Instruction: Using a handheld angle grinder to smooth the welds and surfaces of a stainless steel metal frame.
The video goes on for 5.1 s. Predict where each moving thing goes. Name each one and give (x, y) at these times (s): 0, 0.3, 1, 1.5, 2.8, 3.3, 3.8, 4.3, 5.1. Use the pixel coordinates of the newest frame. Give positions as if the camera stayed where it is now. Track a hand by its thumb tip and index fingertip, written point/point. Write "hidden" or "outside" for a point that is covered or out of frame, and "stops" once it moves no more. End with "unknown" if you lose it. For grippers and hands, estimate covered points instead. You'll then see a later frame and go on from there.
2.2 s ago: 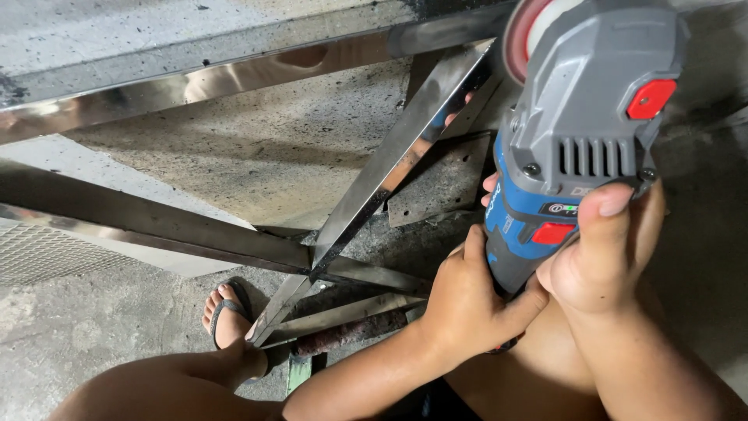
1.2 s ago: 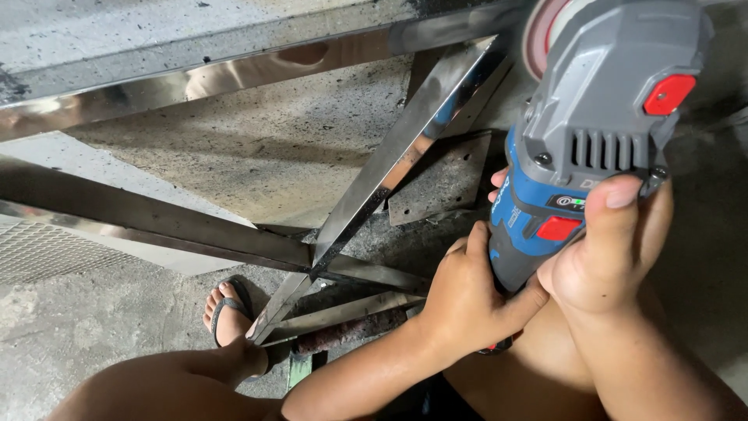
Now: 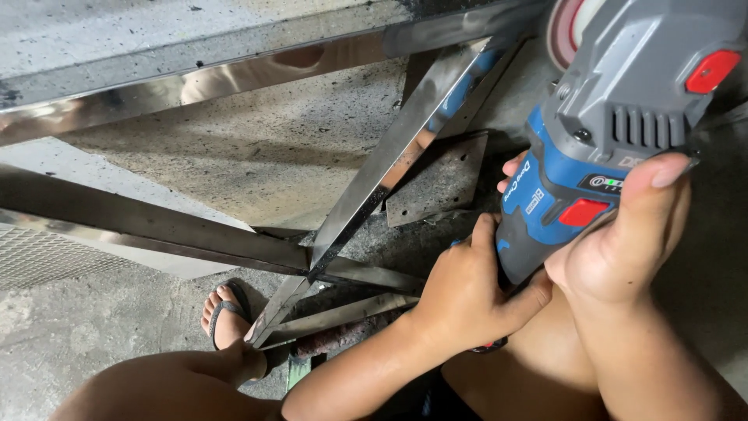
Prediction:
blue and gray angle grinder: (616, 138) (612, 133) (608, 136) (596, 143) (595, 140) (570, 151) (588, 149) (566, 156) (555, 163)
left hand: (549, 282)/(504, 236) (541, 278)/(497, 226) (537, 277)/(492, 231) (539, 283)/(491, 237) (540, 281)/(490, 244) (537, 275)/(484, 246) (542, 277)/(488, 239) (537, 274)/(482, 250) (534, 277)/(479, 248)
right hand: (664, 160)/(580, 121) (659, 156)/(587, 102) (656, 164)/(594, 101) (623, 176)/(595, 116) (623, 171)/(607, 124) (598, 182)/(604, 112) (611, 180)/(600, 120) (589, 185)/(561, 124) (577, 195)/(553, 128)

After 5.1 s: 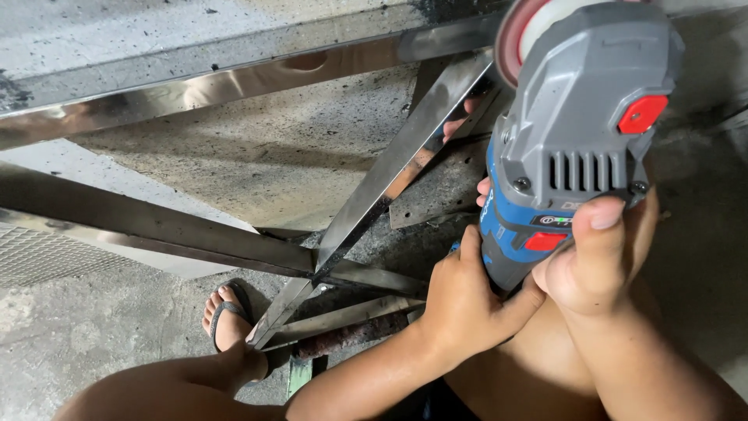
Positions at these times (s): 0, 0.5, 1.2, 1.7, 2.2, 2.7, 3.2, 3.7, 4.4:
blue and gray angle grinder: (566, 167) (586, 162) (564, 168) (587, 158) (584, 160) (580, 161) (601, 153) (565, 161) (575, 157)
right hand: (592, 201)/(566, 132) (620, 194)/(539, 177) (590, 202)/(585, 128) (621, 193)/(543, 173) (615, 191)/(596, 127) (614, 191)/(553, 147) (633, 181)/(584, 135) (597, 196)/(580, 127) (604, 191)/(612, 126)

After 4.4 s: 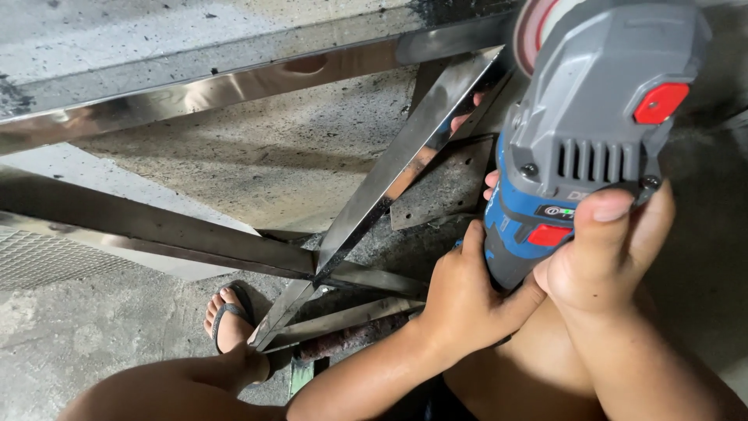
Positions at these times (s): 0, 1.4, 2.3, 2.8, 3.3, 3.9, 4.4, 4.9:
blue and gray angle grinder: (575, 158) (613, 145) (614, 142) (620, 137) (630, 130) (616, 134) (583, 149) (568, 153)
left hand: (546, 277)/(491, 243) (540, 282)/(496, 223) (544, 282)/(498, 233) (543, 284)/(496, 234) (543, 282)/(497, 228) (545, 280)/(497, 232) (542, 282)/(489, 219) (540, 281)/(484, 223)
right hand: (603, 192)/(611, 126) (512, 206)/(690, 117) (521, 183)/(734, 78) (524, 177)/(739, 76) (526, 178)/(739, 68) (515, 182)/(728, 68) (490, 199)/(695, 72) (480, 208)/(669, 73)

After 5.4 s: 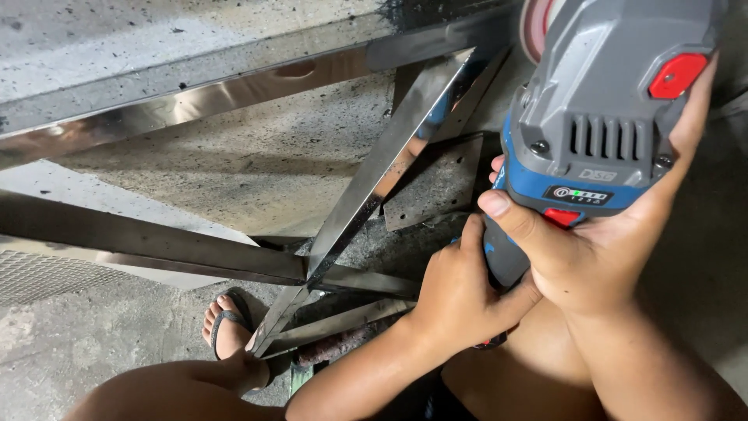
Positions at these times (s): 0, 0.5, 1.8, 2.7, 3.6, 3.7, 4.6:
blue and gray angle grinder: (588, 138) (539, 157) (536, 161) (594, 138) (554, 154) (563, 153) (529, 166)
left hand: (540, 277)/(490, 239) (522, 280)/(470, 224) (519, 278)/(472, 238) (540, 275)/(487, 243) (524, 272)/(476, 236) (527, 273)/(479, 236) (516, 275)/(471, 236)
right hand: (493, 187)/(695, 70) (455, 212)/(624, 78) (452, 222)/(624, 79) (500, 191)/(693, 77) (464, 210)/(645, 74) (472, 208)/(655, 78) (449, 225)/(613, 82)

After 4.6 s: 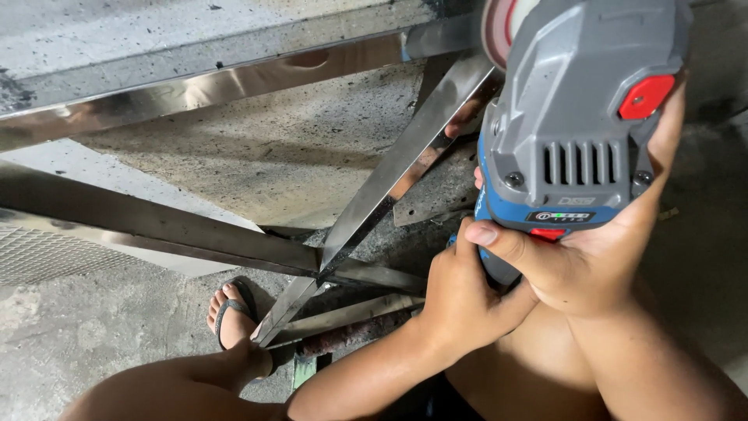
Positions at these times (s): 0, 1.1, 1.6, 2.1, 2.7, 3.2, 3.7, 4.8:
blue and gray angle grinder: (563, 164) (591, 155) (579, 159) (621, 142) (564, 164) (620, 143) (652, 140) (620, 144)
left hand: (539, 275)/(493, 233) (547, 276)/(500, 227) (542, 272)/(491, 237) (557, 270)/(508, 231) (537, 275)/(492, 233) (552, 270)/(502, 238) (566, 273)/(512, 237) (555, 272)/(506, 233)
right hand: (478, 221)/(667, 78) (500, 210)/(707, 78) (486, 210)/(691, 75) (524, 190)/(744, 81) (482, 221)/(674, 80) (523, 192)/(735, 80) (549, 182)/outside (523, 183)/(744, 82)

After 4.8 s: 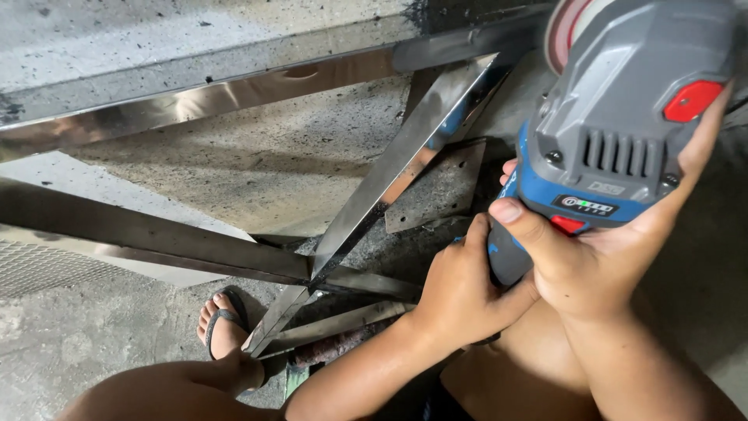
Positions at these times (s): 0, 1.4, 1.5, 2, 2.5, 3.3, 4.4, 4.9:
blue and gray angle grinder: (600, 152) (579, 166) (586, 164) (588, 161) (575, 165) (579, 164) (565, 168) (555, 169)
right hand: (509, 190)/(711, 93) (497, 221)/(675, 96) (501, 216)/(682, 95) (501, 213)/(689, 96) (491, 223)/(666, 91) (492, 216)/(680, 97) (481, 224)/(678, 96) (518, 238)/(673, 90)

